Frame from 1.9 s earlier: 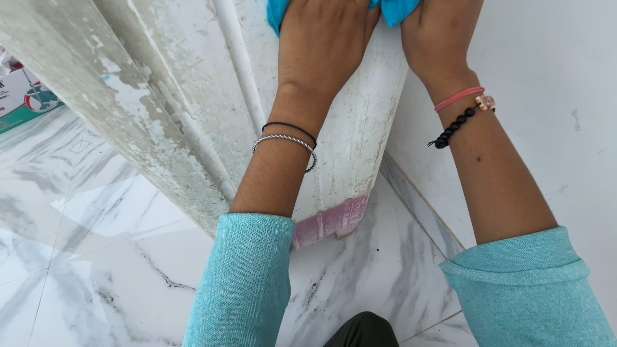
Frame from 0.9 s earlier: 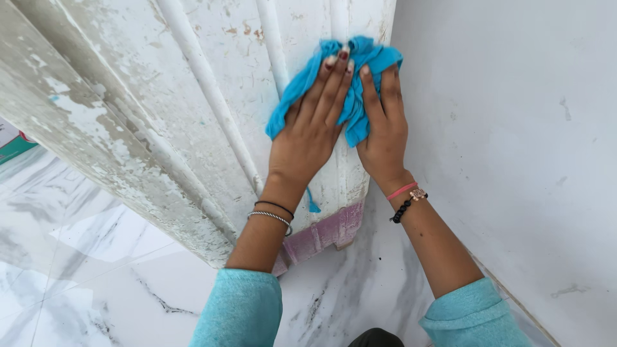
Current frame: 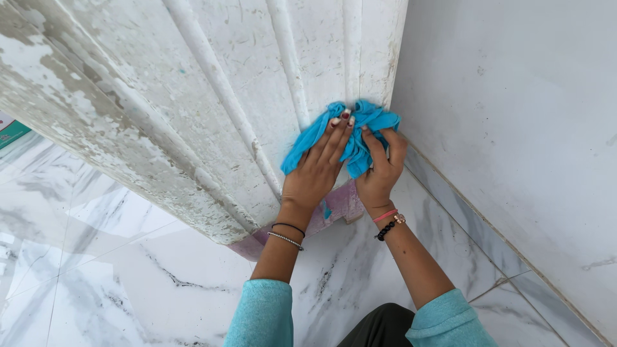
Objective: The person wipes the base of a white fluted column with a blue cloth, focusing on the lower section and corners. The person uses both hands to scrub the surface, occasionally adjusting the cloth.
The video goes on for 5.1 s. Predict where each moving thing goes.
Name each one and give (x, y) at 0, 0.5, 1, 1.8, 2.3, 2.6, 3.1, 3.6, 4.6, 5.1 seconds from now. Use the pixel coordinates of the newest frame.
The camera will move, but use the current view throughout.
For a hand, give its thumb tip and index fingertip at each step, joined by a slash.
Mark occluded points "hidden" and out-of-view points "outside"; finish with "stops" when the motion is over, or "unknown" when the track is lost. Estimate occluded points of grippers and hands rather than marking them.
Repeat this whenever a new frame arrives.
blue cloth: (351, 135) (341, 109) (341, 188) (338, 193) (314, 210) (284, 204) (257, 243) (250, 240) (259, 236) (259, 247)
left hand: (339, 156)/(348, 124) (326, 138)/(332, 105) (328, 202)/(340, 180) (321, 211)/(335, 188) (297, 230)/(312, 210) (268, 224)/(279, 204) (246, 256)/(252, 237) (252, 252)/(248, 237) (213, 269)/(215, 255) (225, 257)/(226, 249)
right hand: (357, 144)/(364, 127) (353, 129)/(354, 108) (347, 189)/(350, 180) (349, 190)/(349, 183) (324, 208)/(323, 198) (294, 209)/(291, 200) (270, 245)/(262, 234) (251, 242)/(244, 235) (264, 237)/(281, 218) (258, 246)/(280, 238)

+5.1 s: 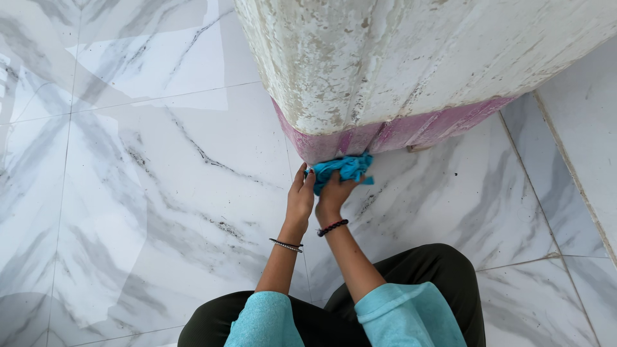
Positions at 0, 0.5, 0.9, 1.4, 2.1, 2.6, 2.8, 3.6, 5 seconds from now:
blue cloth: (339, 170) (452, 146) (432, 150) (424, 154) (358, 163) (341, 167) (325, 173) (339, 178) (340, 187)
left hand: (312, 173)/(307, 163) (368, 173)/(362, 160) (403, 181)/(390, 161) (395, 181)/(378, 159) (335, 180)/(321, 170) (308, 175)/(303, 170) (306, 176)/(303, 172) (332, 184)/(321, 171) (345, 208)/(322, 173)
right hand: (340, 168)/(363, 165) (448, 148)/(464, 143) (436, 147)/(448, 141) (436, 147)/(442, 139) (365, 159)/(366, 154) (346, 165)/(353, 157) (330, 170)/(334, 163) (338, 179)/(337, 176) (343, 186)/(349, 168)

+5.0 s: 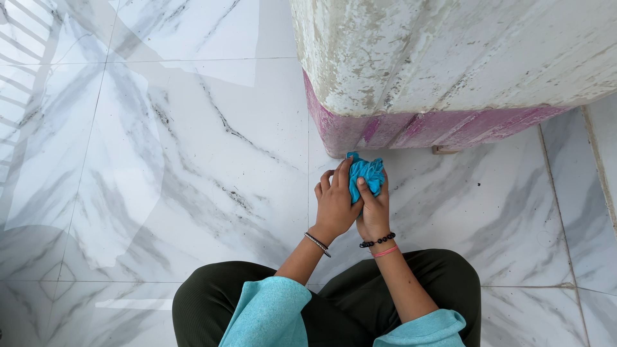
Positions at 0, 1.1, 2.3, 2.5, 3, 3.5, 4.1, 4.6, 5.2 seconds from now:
blue cloth: (366, 175) (377, 158) (340, 168) (334, 170) (334, 169) (369, 159) (388, 163) (358, 166) (419, 164)
left hand: (367, 198)/(350, 158) (328, 164)/(317, 150) (332, 172)/(322, 159) (331, 175)/(318, 159) (328, 172)/(321, 157) (332, 165)/(334, 156) (336, 171)/(335, 156) (334, 162)/(334, 154) (398, 174)/(393, 163)
right hand: (370, 175)/(378, 159) (376, 161)/(405, 148) (335, 177)/(348, 162) (328, 180)/(344, 160) (327, 174)/(345, 157) (369, 160)/(385, 154) (388, 161)/(400, 153) (368, 162)/(379, 152) (428, 163)/(442, 154)

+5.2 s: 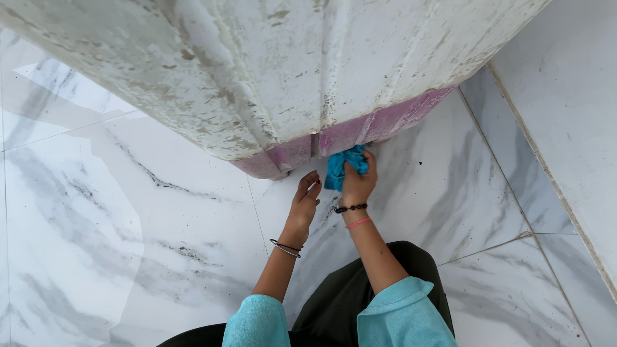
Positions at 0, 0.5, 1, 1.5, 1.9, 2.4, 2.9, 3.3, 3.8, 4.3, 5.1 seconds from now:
blue cloth: (345, 165) (370, 153) (355, 155) (325, 165) (354, 157) (334, 156) (271, 181) (231, 189) (361, 142) (447, 119) (298, 139)
left hand: (319, 185)/(316, 172) (371, 166)/(358, 150) (337, 180)/(331, 154) (280, 207)/(271, 184) (242, 205)/(238, 187) (227, 202)/(233, 186) (196, 203)/(215, 189) (205, 207)/(216, 190) (292, 221)/(293, 193) (332, 204)/(349, 167) (286, 217)/(278, 176)
right hand: (353, 161)/(364, 149) (381, 152)/(395, 140) (350, 162)/(369, 146) (312, 177)/(327, 162) (345, 163)/(380, 143) (324, 165)/(337, 154) (273, 193)/(258, 184) (232, 204)/(217, 198) (351, 161)/(359, 144) (427, 135)/(452, 106) (305, 159)/(302, 139)

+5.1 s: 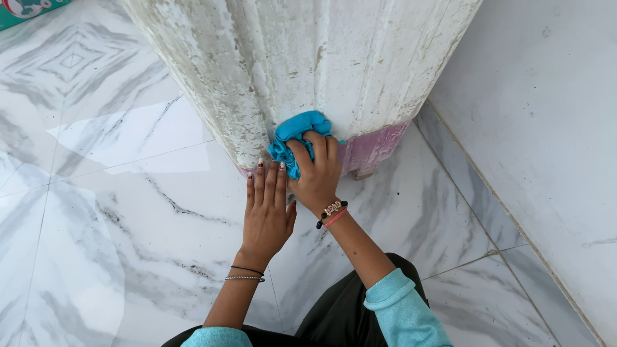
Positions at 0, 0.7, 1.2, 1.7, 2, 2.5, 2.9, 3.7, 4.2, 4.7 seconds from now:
blue cloth: (300, 139) (225, 181) (202, 197) (364, 108) (247, 162) (362, 117) (369, 118) (446, 61) (479, 44) (489, 39)
left hand: (290, 201)/(286, 165) (222, 236)/(189, 199) (196, 258)/(158, 219) (220, 244)/(187, 203) (238, 220)/(199, 179) (286, 197)/(268, 166) (319, 188)/(324, 156) (362, 123)/(354, 81) (365, 113)/(353, 79) (366, 117)/(357, 85)
right hand: (304, 155)/(303, 136) (234, 196)/(218, 185) (209, 212)/(202, 194) (354, 121)/(379, 97) (247, 176)/(232, 166) (337, 148)/(373, 122) (358, 138)/(353, 130) (414, 80)/(443, 55) (457, 59)/(478, 42) (468, 51)/(486, 36)

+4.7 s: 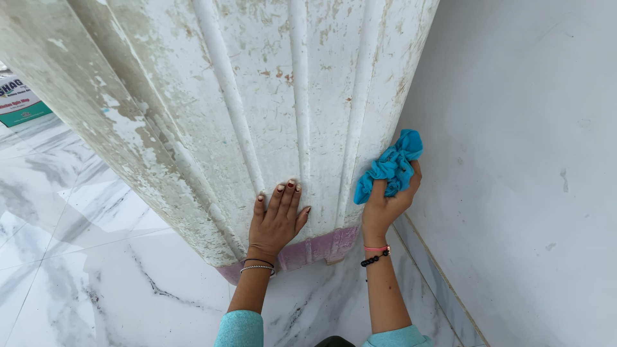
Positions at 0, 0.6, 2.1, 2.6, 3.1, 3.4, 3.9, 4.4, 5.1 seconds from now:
blue cloth: (390, 165) (284, 198) (147, 243) (164, 222) (302, 202) (138, 233) (259, 188) (344, 170) (370, 156)
left hand: (308, 208)/(298, 183) (228, 240)/(188, 206) (150, 272)/(116, 234) (140, 264)/(114, 231) (140, 265)/(101, 230) (147, 264)/(118, 231) (141, 261)/(112, 222) (117, 276)/(98, 223) (222, 224)/(188, 183)
right hand: (375, 172)/(389, 162) (273, 209)/(285, 187) (143, 251)/(117, 241) (165, 232)/(158, 215) (295, 202)/(312, 180) (136, 243)/(106, 232) (251, 203)/(261, 181) (337, 170)/(362, 148) (360, 149)/(392, 132)

